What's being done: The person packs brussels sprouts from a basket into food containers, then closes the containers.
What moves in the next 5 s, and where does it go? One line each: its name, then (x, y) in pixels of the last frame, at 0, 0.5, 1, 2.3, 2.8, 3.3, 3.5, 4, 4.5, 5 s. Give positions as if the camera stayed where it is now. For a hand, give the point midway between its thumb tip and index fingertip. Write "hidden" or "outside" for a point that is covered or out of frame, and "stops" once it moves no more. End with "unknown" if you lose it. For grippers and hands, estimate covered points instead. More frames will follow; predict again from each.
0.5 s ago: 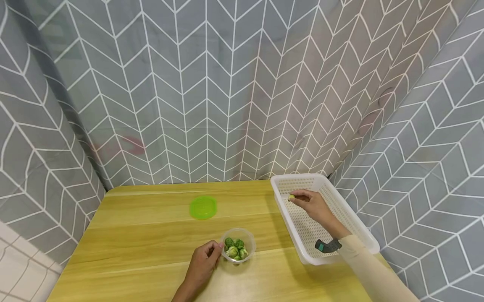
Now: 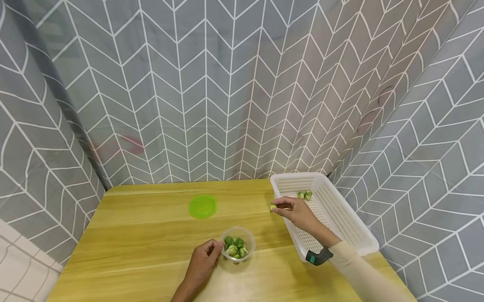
brussels sprout: (273, 207) (252, 225) (241, 246) (241, 250) stops
right hand: (271, 209) (250, 228) (238, 249) (240, 249) (261, 221) (282, 205) (289, 201) (301, 196) stops

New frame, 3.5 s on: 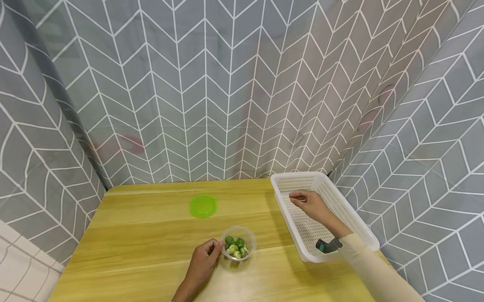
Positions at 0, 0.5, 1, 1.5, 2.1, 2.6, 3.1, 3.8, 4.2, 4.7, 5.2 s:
brussels sprout: (301, 194) (301, 194) (301, 194) (301, 194) (301, 194) (298, 197) (298, 198) (295, 196) (293, 196) (285, 200) (270, 214)
right hand: (290, 200) (302, 195) (303, 195) (303, 197) (301, 196) (297, 200) (297, 201) (295, 197) (293, 197) (284, 203) (270, 217)

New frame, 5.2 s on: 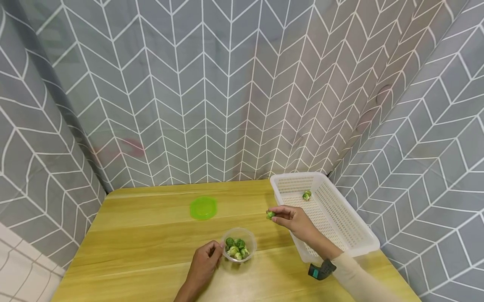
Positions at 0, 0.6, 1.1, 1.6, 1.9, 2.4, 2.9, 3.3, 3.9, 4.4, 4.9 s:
brussels sprout: (270, 215) (250, 230) (237, 242) (230, 247) stops
right hand: (269, 217) (250, 232) (235, 244) (227, 249) (227, 249) (240, 238) (275, 212) (292, 202) (308, 195) stops

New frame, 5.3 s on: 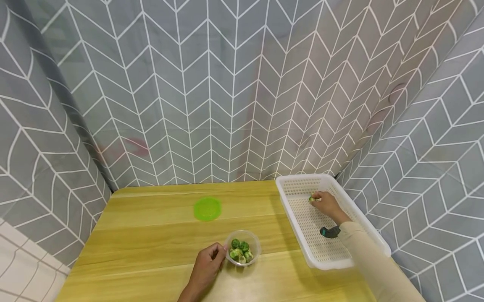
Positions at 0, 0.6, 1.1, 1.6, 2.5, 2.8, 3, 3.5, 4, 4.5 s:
dark green brussels sprout: (312, 200) (308, 204) (307, 203) (305, 198) (301, 196) (296, 198) (292, 202) (274, 216) (253, 234) (248, 248)
right hand: (312, 202) (308, 205) (308, 205) (306, 200) (301, 198) (296, 201) (291, 206) (273, 220) (252, 236) (245, 251)

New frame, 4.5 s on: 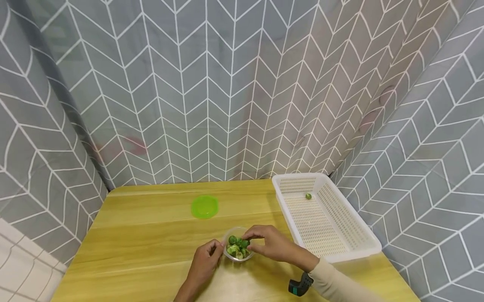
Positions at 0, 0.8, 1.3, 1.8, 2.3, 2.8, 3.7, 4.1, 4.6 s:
right hand: (243, 247) (241, 250) (243, 248) (262, 223) (291, 198) (306, 190) (309, 197) stops

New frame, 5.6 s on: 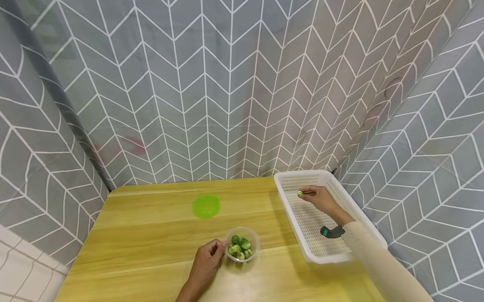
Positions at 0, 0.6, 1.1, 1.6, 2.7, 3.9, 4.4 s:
small pale brussels sprout: (300, 194) (293, 198) (280, 208) (262, 226) (236, 241) stops
left hand: (222, 251) (223, 252) (223, 251) (222, 252) (222, 252) (217, 239) (192, 203)
right hand: (300, 195) (293, 200) (279, 211) (260, 228) (232, 244) (232, 219) (220, 203)

